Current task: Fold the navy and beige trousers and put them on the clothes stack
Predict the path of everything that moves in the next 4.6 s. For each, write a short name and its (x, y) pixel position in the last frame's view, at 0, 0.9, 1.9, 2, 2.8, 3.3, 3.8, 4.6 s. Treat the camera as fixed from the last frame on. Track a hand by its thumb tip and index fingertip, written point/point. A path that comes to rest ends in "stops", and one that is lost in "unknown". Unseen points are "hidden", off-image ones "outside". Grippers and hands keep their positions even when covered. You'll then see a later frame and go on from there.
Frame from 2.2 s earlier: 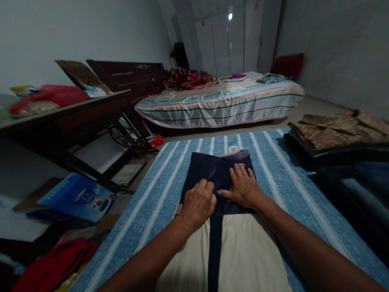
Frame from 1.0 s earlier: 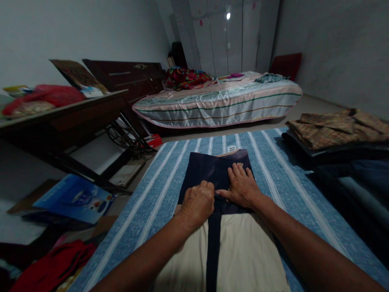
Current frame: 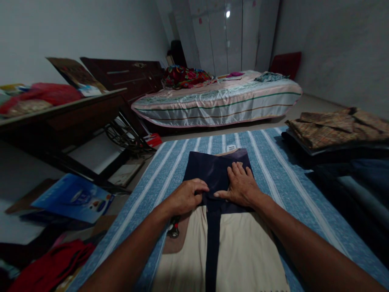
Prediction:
left hand: (199, 197)/(212, 194) (205, 200)/(212, 199) (227, 166)/(225, 161) (226, 165)/(223, 161) (218, 162)/(206, 157) (212, 160)/(200, 156) (214, 172)/(203, 162) (209, 194)/(201, 180)

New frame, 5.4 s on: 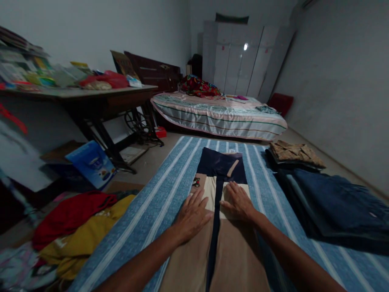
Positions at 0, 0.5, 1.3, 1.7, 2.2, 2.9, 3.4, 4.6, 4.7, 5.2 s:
left hand: (210, 214)/(208, 199) (212, 217)/(210, 200) (206, 198)/(208, 192) (205, 198)/(205, 187) (211, 187)/(215, 181) (212, 189)/(216, 181) (212, 190)/(216, 180) (225, 184)/(218, 182) stops
right hand: (221, 202)/(226, 186) (205, 196)/(206, 185) (207, 194)/(210, 183) (211, 191)/(212, 182) (216, 188)/(214, 182) (215, 187)/(216, 178) (215, 187)/(216, 178) (219, 198)/(227, 183) (219, 198)/(227, 184) (228, 196)/(230, 187)

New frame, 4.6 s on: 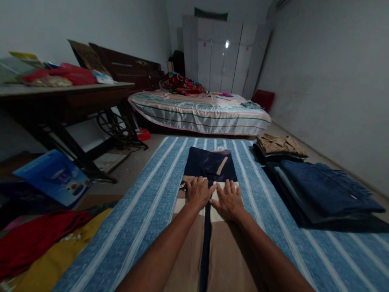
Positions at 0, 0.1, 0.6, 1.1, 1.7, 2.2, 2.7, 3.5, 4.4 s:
left hand: (215, 185)/(208, 184) (216, 184)/(207, 184) (214, 187)/(208, 184) (214, 186)/(208, 184) (209, 185)/(208, 184) (206, 187)/(208, 183) (208, 188)/(208, 181) (211, 191)/(208, 181) (211, 190)/(209, 182)
right hand: (209, 201)/(217, 184) (210, 201)/(218, 184) (220, 198)/(221, 188) (214, 200)/(218, 186) (209, 202)/(214, 184) stops

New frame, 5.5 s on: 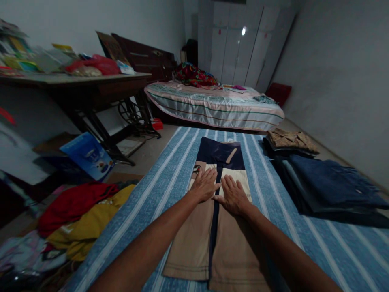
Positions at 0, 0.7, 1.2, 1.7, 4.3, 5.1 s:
navy and beige trousers: (217, 192) (217, 192) (217, 192) (217, 192) (218, 215) (214, 191)
left hand: (219, 185)/(218, 173) (222, 197)/(221, 187) (188, 291)/(204, 277) (192, 287)/(208, 276) (192, 245)/(196, 251) (202, 153)/(202, 153)
right hand: (215, 195)/(222, 179) (221, 215)/(223, 197) outside/(226, 290) (228, 291)/(219, 275) (263, 250)/(257, 258) (230, 158)/(231, 159)

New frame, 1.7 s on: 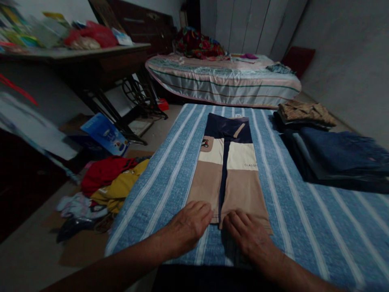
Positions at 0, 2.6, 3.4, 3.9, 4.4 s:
navy and beige trousers: (225, 164) (223, 180) (219, 162) stops
left hand: (202, 225)/(215, 219) (201, 192)/(205, 197) (207, 127)/(207, 127) stops
right hand: (231, 230)/(224, 220) (261, 198)/(256, 203) (235, 132)/(236, 133) stops

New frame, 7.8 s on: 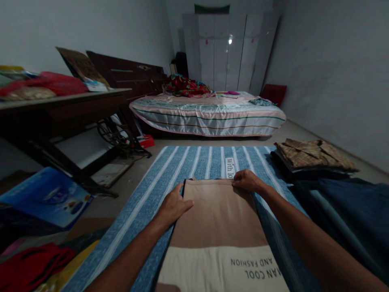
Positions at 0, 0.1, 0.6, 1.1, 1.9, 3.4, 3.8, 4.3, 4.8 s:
right hand: (234, 184)/(234, 185) (234, 185)/(234, 185) (236, 177)/(238, 171) (252, 182)/(258, 177) (281, 254)/(281, 236) (285, 290)/(279, 267) outside/(275, 271) (280, 291)/(269, 270) outside/(270, 275)

